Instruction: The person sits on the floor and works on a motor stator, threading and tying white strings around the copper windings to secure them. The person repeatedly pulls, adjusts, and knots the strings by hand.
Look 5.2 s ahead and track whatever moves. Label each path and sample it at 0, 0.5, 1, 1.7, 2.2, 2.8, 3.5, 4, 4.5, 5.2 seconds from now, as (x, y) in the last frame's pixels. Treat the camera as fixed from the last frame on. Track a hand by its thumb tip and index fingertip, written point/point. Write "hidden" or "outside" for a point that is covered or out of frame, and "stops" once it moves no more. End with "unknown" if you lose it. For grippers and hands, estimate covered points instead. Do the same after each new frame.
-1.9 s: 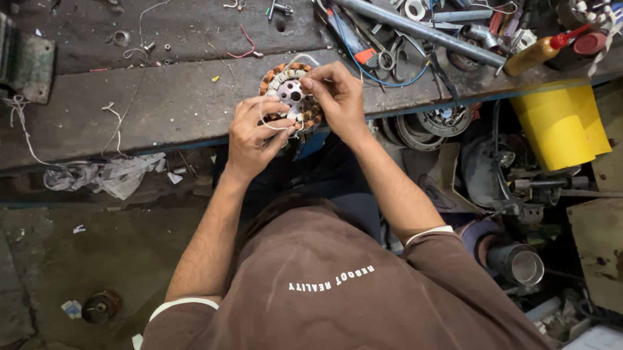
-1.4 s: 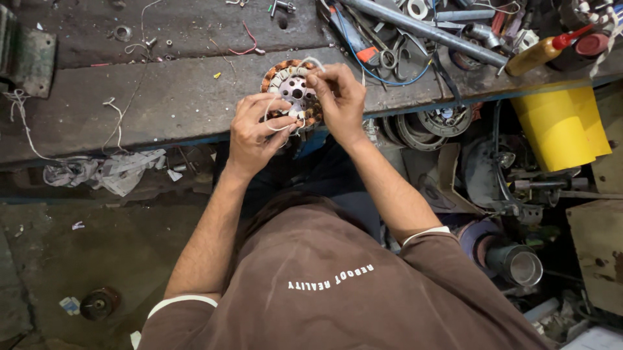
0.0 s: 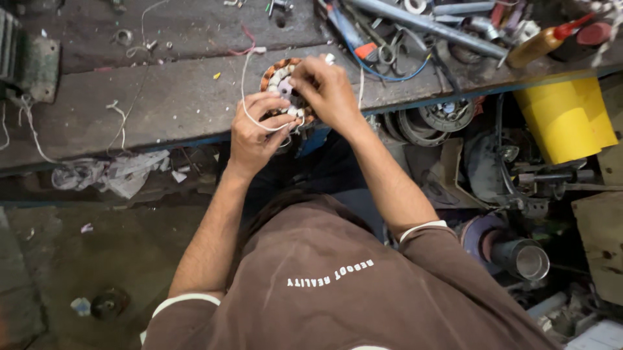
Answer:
white lacing string: (243, 97) (242, 114) (245, 132) (253, 116) (242, 108) (256, 104) (250, 114) (244, 106) (302, 122) (327, 116)
left hand: (292, 126)/(289, 119) (296, 129)/(296, 120) (296, 125)/(295, 118) (293, 116)/(289, 108) (295, 105)/(293, 97) (297, 105)/(290, 101) (296, 109)/(293, 101) (293, 104)/(291, 95) (302, 98)/(299, 94) (298, 111)/(304, 115)
right hand: (292, 80)/(299, 78) (296, 95)/(294, 85) (300, 95)/(297, 84) (296, 99)/(298, 97) (302, 104)/(303, 99) (304, 105)/(307, 87) (301, 134)/(304, 119) (307, 109)/(310, 86) (316, 97)/(315, 90) (335, 94)/(336, 90)

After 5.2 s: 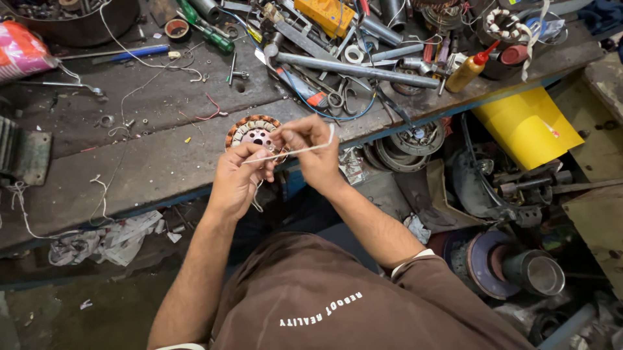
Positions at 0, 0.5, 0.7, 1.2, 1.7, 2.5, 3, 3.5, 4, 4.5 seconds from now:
white lacing string: (287, 154) (280, 154) (272, 167) (232, 159) (231, 169) (217, 176) (218, 181) (219, 188) (223, 186) (224, 185)
thin copper wire needle: (279, 134) (271, 129) (264, 133) hidden hidden hidden hidden hidden hidden hidden
left hand: (262, 154)/(268, 156) (261, 164)/(268, 167) (259, 162)/(266, 165) (209, 157)/(210, 159) (211, 159)/(211, 163) (212, 164)/(210, 166) (215, 166)/(212, 165) (217, 168)/(215, 167) stops
right hand: (288, 134)/(289, 131) (279, 128)/(282, 125) (274, 135)/(278, 131) (266, 132)/(270, 128) (267, 130)/(267, 126) (253, 135)/(249, 131) (252, 143)/(247, 138) (260, 143)/(256, 139) (252, 145)/(250, 142) (256, 154)/(247, 140)

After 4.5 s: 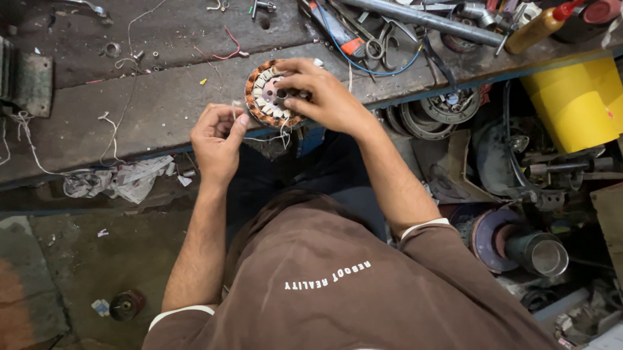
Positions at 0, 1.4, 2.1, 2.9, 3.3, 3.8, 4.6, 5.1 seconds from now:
white lacing string: (247, 137) (323, 133) (346, 157) (290, 133) (303, 133) (307, 156) (328, 155) (324, 151)
thin copper wire needle: hidden (355, 172) hidden hidden hidden (309, 186) (331, 181) (335, 179)
left hand: (245, 116)/(242, 113) (329, 19)/(338, 14) (296, 90)/(284, 54) (286, 95)/(280, 72) (284, 96)/(278, 79) (288, 98)/(278, 79) (303, 118)/(302, 111) (308, 123)/(302, 109)
right hand: (287, 107)/(278, 88) (395, 164)/(395, 168) (407, 203)/(407, 203) (292, 147)/(295, 141) (310, 145)/(309, 161) (328, 192)/(341, 205) (353, 179)/(360, 191) (367, 187)/(371, 196)

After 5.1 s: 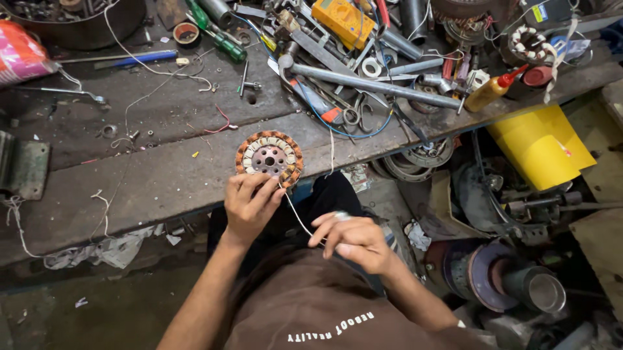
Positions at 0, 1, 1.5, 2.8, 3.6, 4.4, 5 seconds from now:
white lacing string: (297, 214) (306, 209) (281, 217) (295, 214) (298, 209) (310, 213) hidden
left hand: (282, 187)/(275, 176) (278, 193)/(273, 181) (317, 258)/(313, 230) (270, 205)/(265, 209) (276, 195)/(269, 182) (282, 195)/(276, 181) (280, 196)/(267, 182)
right hand: (338, 246)/(344, 253) (346, 227)/(340, 232) (311, 250)/(310, 252) (324, 231)/(324, 220) (326, 215)/(322, 210) (349, 205)/(345, 203) unknown

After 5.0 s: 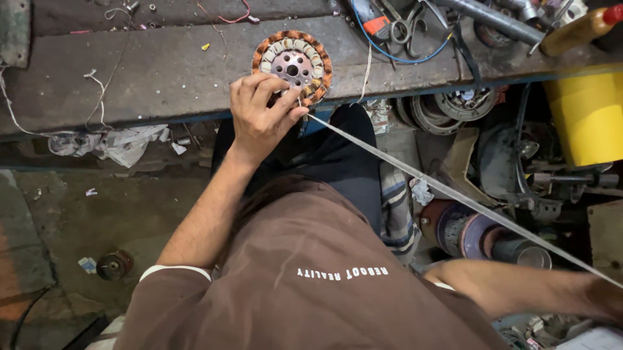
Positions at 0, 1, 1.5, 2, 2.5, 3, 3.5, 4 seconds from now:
white lacing string: hidden (318, 132) (297, 141) (322, 143) (253, 154) (305, 162) (300, 207) (291, 167)
thin copper wire needle: hidden hidden (339, 135) (339, 138) (328, 145) (337, 160) (328, 171) (317, 131)
left hand: (310, 110)/(298, 88) (328, 162)/(332, 163) (279, 148)/(272, 142) (314, 157)/(308, 154) (246, 207)/(241, 194) (276, 225)/(274, 213) (321, 143)/(325, 141) (317, 135)/(326, 139)

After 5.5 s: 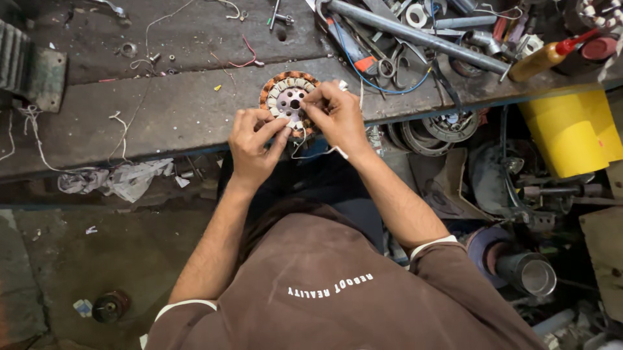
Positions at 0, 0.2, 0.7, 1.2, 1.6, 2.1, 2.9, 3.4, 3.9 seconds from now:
white lacing string: (316, 155) (317, 157) (318, 141) (298, 152) (302, 140) (306, 139) (316, 125) (312, 127) (316, 131)
left hand: (290, 130)/(287, 121) (299, 136)/(300, 127) (300, 135)/(299, 129) (297, 136)/(296, 130) (296, 136)/(294, 131) (296, 139)/(298, 131) (294, 141)/(296, 133) (299, 139)/(299, 132) (300, 157)/(298, 153)
right hand: (305, 105)/(309, 103) (303, 109)/(305, 104) (302, 113)/(302, 108) (305, 115)/(303, 107) (303, 117)/(300, 109) (304, 115)/(301, 109) (302, 117)/(303, 109) (299, 119)/(296, 107) (319, 126)/(337, 104)

